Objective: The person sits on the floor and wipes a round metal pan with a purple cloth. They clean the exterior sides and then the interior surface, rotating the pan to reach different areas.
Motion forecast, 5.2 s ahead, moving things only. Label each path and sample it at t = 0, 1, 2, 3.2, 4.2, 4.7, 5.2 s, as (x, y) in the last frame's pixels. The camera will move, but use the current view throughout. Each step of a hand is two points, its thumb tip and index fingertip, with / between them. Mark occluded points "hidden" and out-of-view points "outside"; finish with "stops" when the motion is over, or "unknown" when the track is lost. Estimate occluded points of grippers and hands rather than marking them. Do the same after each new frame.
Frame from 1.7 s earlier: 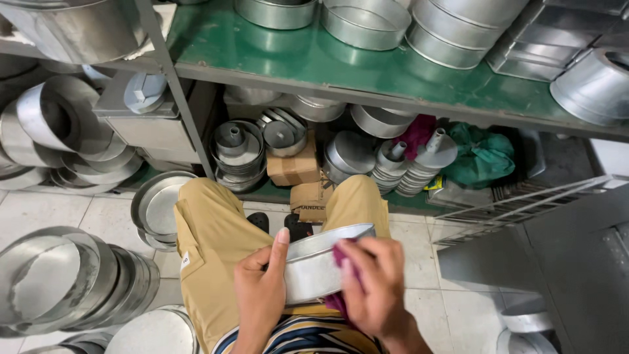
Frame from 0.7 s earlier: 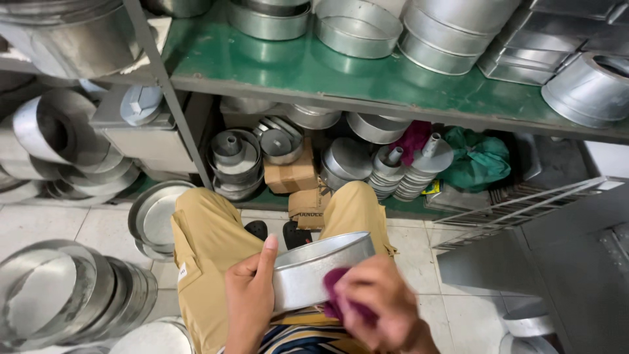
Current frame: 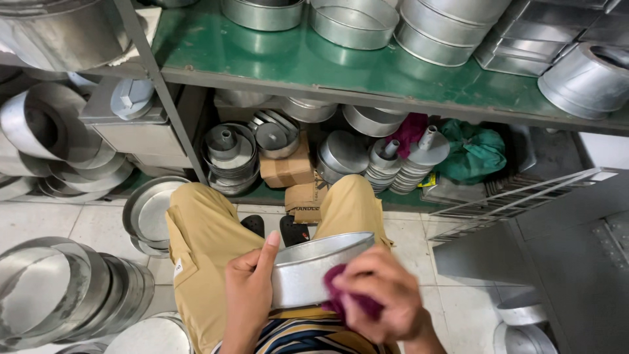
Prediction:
round metal pan: (317, 271) (317, 275) (306, 265) (314, 267) stops
purple cloth: (346, 291) (359, 280) (328, 276) (320, 302) (326, 287) (347, 283) (337, 275)
left hand: (275, 243)/(250, 281) (275, 240)/(250, 279) (279, 252)/(260, 297) (278, 248)/(249, 289) (271, 248)/(256, 285) (273, 249)/(247, 286) (274, 249)/(250, 288)
right hand: (346, 299)/(339, 288) (371, 269)/(361, 253) (324, 279)/(325, 263) (313, 311)/(308, 294) (323, 294)/(318, 279) (350, 274)/(341, 267) (339, 272)/(329, 263)

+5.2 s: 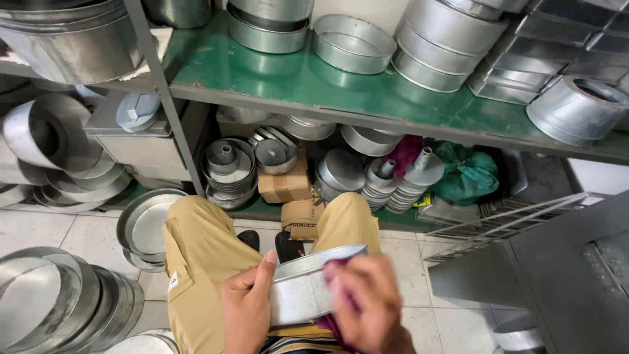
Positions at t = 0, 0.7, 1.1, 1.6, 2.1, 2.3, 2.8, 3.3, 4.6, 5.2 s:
round metal pan: (313, 284) (315, 283) (317, 283) (315, 283) (312, 280) (311, 280) (301, 269) (302, 277) (318, 286) (317, 284)
purple cloth: (337, 289) (336, 286) (329, 296) (338, 300) (332, 292) (344, 298) (325, 301) (311, 307) (325, 312) (346, 290)
left hand: (273, 263)/(249, 302) (276, 263)/(255, 299) (280, 263)/(261, 301) (281, 262)/(260, 298) (276, 260)/(256, 299) (277, 260)/(249, 299) (296, 279)/(285, 312) (285, 268)/(273, 309) (278, 271)/(255, 308) (279, 268)/(252, 306)
right hand: (339, 286)/(330, 278) (337, 296)/(328, 285) (332, 308)/(320, 299) (345, 299)/(335, 304) (335, 290)/(326, 277) (343, 296)/(345, 287) (318, 314)/(314, 299) (314, 322)/(305, 302) (319, 325)/(314, 310) (349, 291)/(342, 269)

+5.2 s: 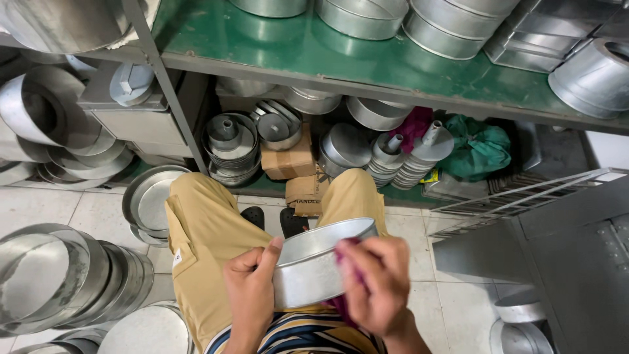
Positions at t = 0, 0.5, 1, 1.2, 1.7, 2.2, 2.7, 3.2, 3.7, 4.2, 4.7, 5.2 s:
round metal pan: (319, 263) (316, 263) (321, 265) (318, 266) (322, 269) (322, 270) (321, 269) (318, 269) (320, 270) (316, 270) (320, 254) (294, 256)
purple cloth: (349, 270) (337, 277) (359, 274) (336, 284) (355, 292) (364, 272) (335, 287) (357, 287) (369, 270) (345, 284) (360, 285) (317, 284)
left hand: (280, 246)/(253, 284) (274, 244)/(247, 283) (281, 245)/(252, 282) (279, 245)/(250, 282) (281, 246)/(248, 280) (282, 247)/(250, 281) (283, 248)/(252, 282) (277, 245)/(245, 279) (279, 243)/(252, 279) (278, 243)/(244, 278) (292, 263)/(273, 293) (284, 250)/(273, 294)
right hand: (352, 271)/(344, 249) (340, 304)/(324, 274) (361, 272)/(364, 262) (330, 302)/(332, 282) (362, 296)/(353, 287) (367, 271)/(366, 254) (333, 303)/(331, 284) (363, 293)/(356, 283) (376, 266)/(374, 249) (348, 298)/(341, 279) (369, 294)/(362, 270) (316, 305)/(312, 285)

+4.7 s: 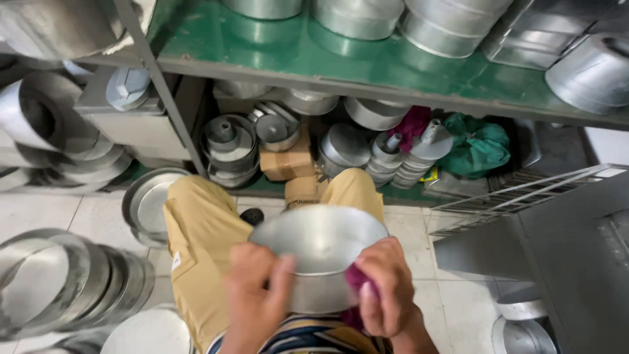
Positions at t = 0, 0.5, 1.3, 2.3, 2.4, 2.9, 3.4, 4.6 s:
round metal pan: (318, 256) (293, 257) (320, 265) (317, 267) (317, 271) (304, 259) (311, 260) (306, 256)
purple cloth: (359, 286) (317, 286) (319, 301) (349, 276) (359, 279) (340, 278) (315, 295) (335, 278)
left hand: (291, 264)/(272, 295) (283, 252)/(272, 296) (281, 245)/(257, 285) (277, 246)/(254, 283) (277, 245)/(256, 281) (290, 259)/(270, 299) (280, 248)/(255, 290) (288, 256)/(276, 294)
right hand: (367, 295)/(360, 271) (315, 306)/(311, 287) (322, 314)/(315, 294) (355, 277)/(351, 253) (357, 287)/(350, 266) (340, 287)/(331, 263) (307, 312)/(300, 288) (329, 291)/(320, 266)

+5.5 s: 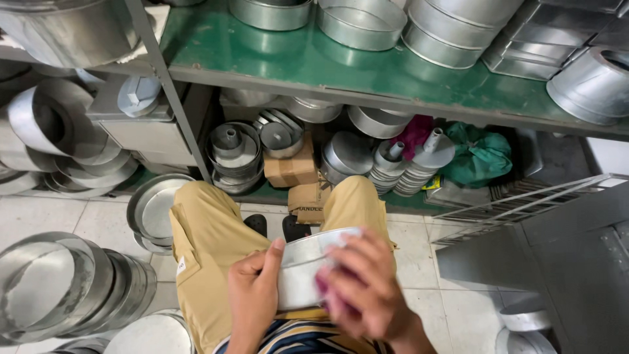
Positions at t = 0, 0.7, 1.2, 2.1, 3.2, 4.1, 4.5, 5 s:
round metal pan: (313, 268) (313, 271) (313, 270) (316, 255) (315, 273) (314, 275) (318, 259) (307, 264)
purple cloth: (335, 289) (339, 291) (348, 278) (342, 287) (344, 276) (331, 296) (348, 285) (325, 281)
left hand: (281, 249)/(258, 288) (279, 255)/(253, 283) (276, 256)/(253, 287) (294, 265)/(282, 298) (290, 251)/(264, 291) (282, 247)/(256, 286) (302, 264)/(279, 299) (285, 254)/(263, 298)
right hand: (333, 300)/(324, 280) (336, 304)/(327, 280) (337, 285)/(333, 260) (336, 299)/(329, 275) (338, 284)/(330, 263) (323, 309)/(313, 286) (341, 298)/(332, 277) (315, 307)/(306, 276)

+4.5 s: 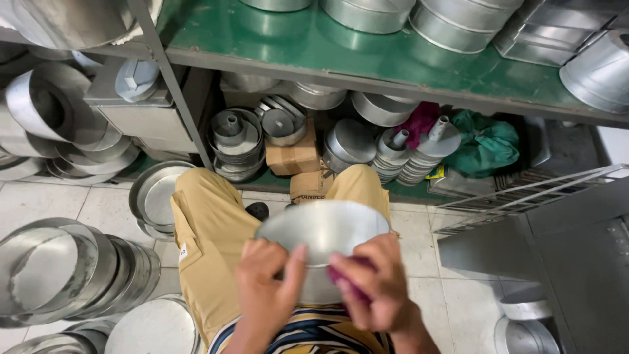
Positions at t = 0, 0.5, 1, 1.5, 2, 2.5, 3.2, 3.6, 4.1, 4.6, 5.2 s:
round metal pan: (321, 249) (310, 254) (315, 257) (321, 261) (323, 265) (308, 248) (309, 253) (309, 254) (309, 254) (313, 259) (310, 259)
purple cloth: (352, 275) (328, 270) (323, 285) (356, 273) (352, 272) (333, 283) (334, 269) (337, 265) (313, 288) (340, 270) (341, 275)
left hand: (305, 253)/(281, 288) (288, 243)/(265, 286) (286, 239)/(260, 280) (287, 240)/(261, 281) (289, 238)/(261, 276) (283, 241)/(270, 287) (282, 236)/(259, 280) (287, 239)/(269, 282) (286, 240)/(257, 279) (287, 237)/(256, 278) (283, 236)/(252, 279)
right hand: (344, 288)/(335, 266) (318, 296)/(309, 265) (314, 303)/(305, 278) (350, 273)/(341, 252) (344, 277)/(331, 253) (323, 299)/(311, 275) (324, 280)/(315, 256) (329, 274)/(319, 251) (303, 297)/(292, 278) (334, 276)/(321, 256) (335, 283)/(324, 264)

